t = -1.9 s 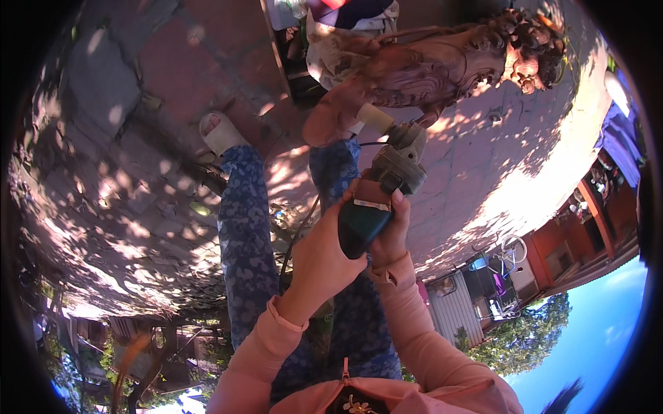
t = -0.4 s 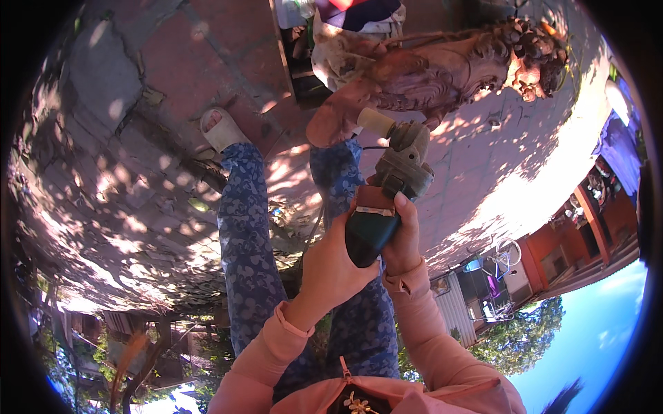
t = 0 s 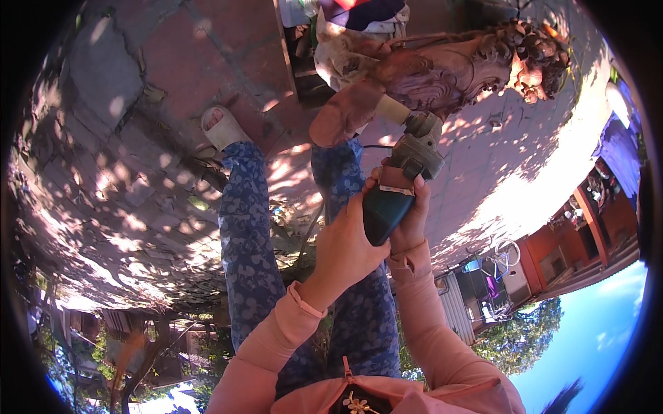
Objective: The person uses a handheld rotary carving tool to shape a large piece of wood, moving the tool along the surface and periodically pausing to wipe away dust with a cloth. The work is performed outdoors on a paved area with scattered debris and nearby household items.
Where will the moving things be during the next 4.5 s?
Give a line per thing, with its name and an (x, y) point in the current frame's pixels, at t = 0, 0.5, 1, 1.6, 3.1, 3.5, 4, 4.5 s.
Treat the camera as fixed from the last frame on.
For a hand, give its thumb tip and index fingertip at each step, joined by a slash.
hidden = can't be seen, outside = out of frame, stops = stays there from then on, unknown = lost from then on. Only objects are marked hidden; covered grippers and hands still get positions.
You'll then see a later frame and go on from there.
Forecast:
green angle grinder with sanding drum: (401, 177) (392, 199) (390, 204) (393, 179) (391, 167) (390, 165) (379, 172) (388, 165)
left hand: (385, 241)/(362, 195) (386, 260)/(358, 216) (387, 264)/(358, 221) (380, 251)/(357, 198) (375, 244)/(359, 188) (374, 242)/(358, 189) (362, 244)/(346, 190) (370, 234)/(357, 180)
right hand: (420, 176)/(385, 162) (411, 198)/(374, 185) (408, 203)/(372, 190) (407, 179)/(382, 164) (393, 168)/(387, 153) (394, 167)/(386, 153) (382, 176)/(378, 157) (397, 165)/(383, 147)

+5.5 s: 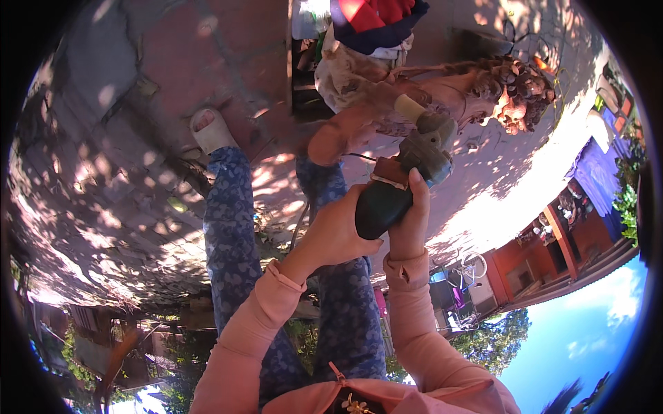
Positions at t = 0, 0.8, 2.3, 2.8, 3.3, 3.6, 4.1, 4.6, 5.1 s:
green angle grinder with sanding drum: (405, 173) (398, 173) (388, 181) (393, 182) (404, 170) (400, 173) (381, 187) (369, 184) (386, 179)
left hand: (382, 242)/(369, 189) (369, 244)/(360, 187) (360, 239)/(351, 188) (362, 239)/(354, 184) (370, 233)/(367, 181) (368, 239)/(364, 182) (356, 243)/(350, 194) (342, 237)/(336, 187) (348, 235)/(347, 182)
right hand: (415, 171)/(399, 157) (404, 174)/(397, 158) (404, 182)/(380, 162) (409, 184)/(387, 161) (413, 169)/(406, 152) (410, 170)/(403, 156) (397, 185)/(379, 165) (384, 184)/(368, 163) (401, 182)/(388, 158)

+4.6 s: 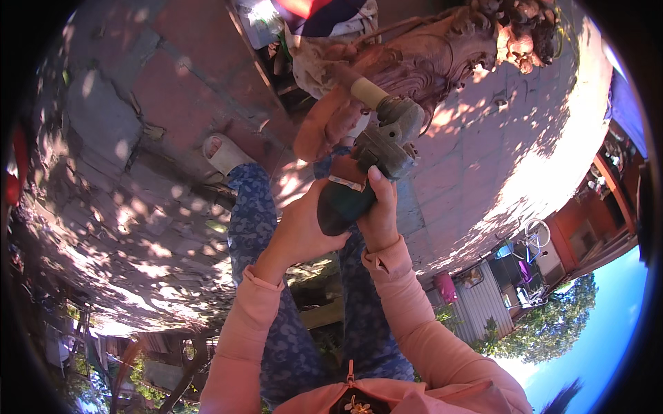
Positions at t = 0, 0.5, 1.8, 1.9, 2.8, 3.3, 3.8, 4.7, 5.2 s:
green angle grinder with sanding drum: (366, 170) (382, 160) (386, 164) (392, 160) (423, 208) (493, 227) (529, 286) (619, 266) (620, 271)
left hand: (350, 234)/(334, 181) (356, 230)/(344, 173) (360, 232)/(345, 178) (364, 226)/(349, 171) (398, 267)/(377, 219) (452, 287)/(447, 240) (489, 345)/(480, 296) (439, 287)/(418, 279) (394, 284)/(391, 284)
right hand: (377, 167)/(361, 147) (392, 160)/(379, 136) (406, 166)/(371, 148) (413, 160)/(375, 143) (451, 214)/(403, 185) (518, 237)/(475, 200) (564, 299)/(528, 256) (627, 272)/(631, 252) (628, 281)/(632, 261)

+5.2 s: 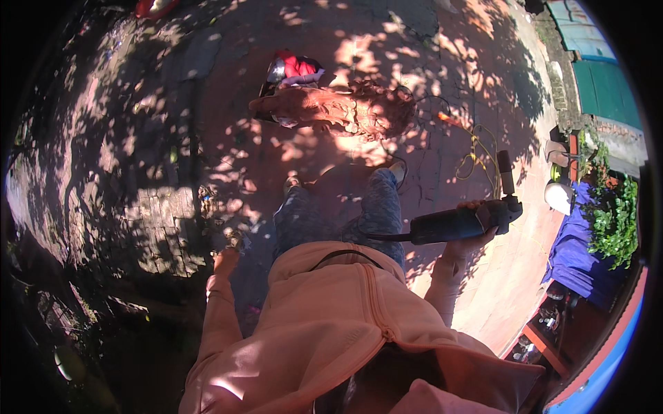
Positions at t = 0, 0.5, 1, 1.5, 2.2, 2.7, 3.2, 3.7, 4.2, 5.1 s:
green angle grinder with sanding drum: (471, 219) (514, 208) (515, 139) (502, 98) (471, 8) outside outside (316, 27) (309, 65) (312, 64)
left hand: (237, 254)/(235, 257) (339, 202)/(330, 198) (347, 264)/(341, 267) (382, 233)/(375, 234) (429, 132)/(422, 133) outside/(456, 3) outside (339, 7)/(335, 35) (326, 47)/(332, 67) (323, 44)/(329, 58)
right hand: (497, 228)/(483, 200) (532, 209)/(519, 194) (532, 132)/(513, 120) (517, 79)/(494, 74) outside outside outside (302, 17)/(314, 37) (303, 56)/(310, 73) (299, 58)/(314, 72)

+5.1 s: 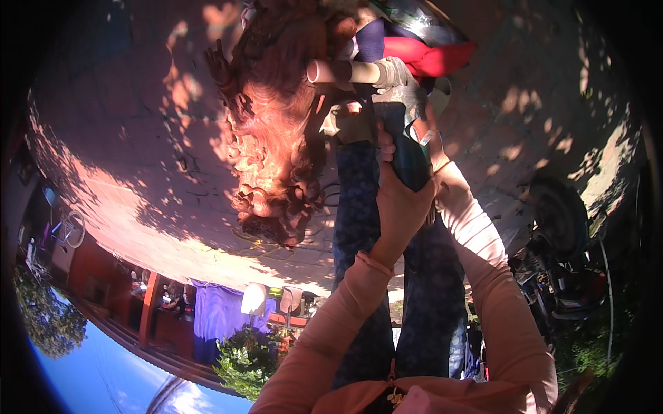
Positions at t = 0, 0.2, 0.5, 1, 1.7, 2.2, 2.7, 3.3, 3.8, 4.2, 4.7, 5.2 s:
green angle grinder with sanding drum: (400, 121) (407, 109) (404, 118) (418, 105) (409, 118) (412, 119) (413, 123) (415, 110) (414, 115) (412, 107) (408, 113) (400, 113)
left hand: (436, 177)/(398, 166) (438, 162)/(398, 145) (438, 175)/(401, 158) (445, 165)/(406, 136) (441, 176)/(405, 147) (441, 181)/(406, 150) (442, 185)/(407, 153) (441, 174)/(406, 141) (440, 177)/(406, 145) (441, 173)/(403, 141) (436, 174)/(401, 147) (433, 176)/(399, 147)
right hand: (432, 97)/(377, 120) (436, 78)/(379, 99) (434, 92)/(378, 111) (444, 78)/(393, 93) (437, 90)/(386, 108) (442, 93)/(388, 103) (441, 97)/(389, 107) (446, 88)/(390, 99) (443, 90)/(388, 108) (443, 86)/(386, 99) (437, 93)/(380, 105) (434, 96)/(374, 105)

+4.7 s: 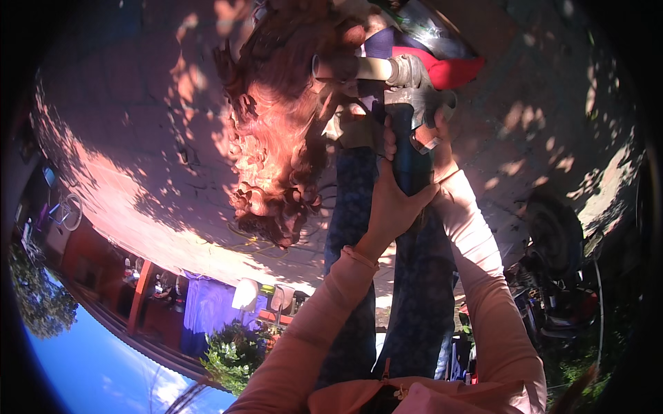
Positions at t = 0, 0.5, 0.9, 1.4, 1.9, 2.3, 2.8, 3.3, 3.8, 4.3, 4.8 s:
green angle grinder with sanding drum: (411, 124) (403, 124) (402, 121) (392, 123) (391, 124) (408, 115) (411, 117) (411, 119) (401, 122) (395, 124) (397, 132)
left hand: (434, 187)/(401, 157) (430, 188)/(400, 157) (428, 182)/(393, 158) (417, 184)/(379, 170) (417, 188)/(378, 173) (426, 181)/(391, 153) (428, 190)/(393, 160) (431, 198)/(397, 159) (423, 191)/(385, 161) (417, 193)/(382, 169) (400, 206)/(381, 173)
right hand: (441, 107)/(385, 115) (438, 110)/(379, 114) (437, 106)/(380, 114) (423, 109)/(369, 122) (425, 113)/(367, 124) (440, 95)/(377, 105) (446, 99)/(385, 107) (449, 101)/(388, 110) (438, 102)/(379, 111) (431, 101)/(371, 115) (434, 114)/(370, 122)

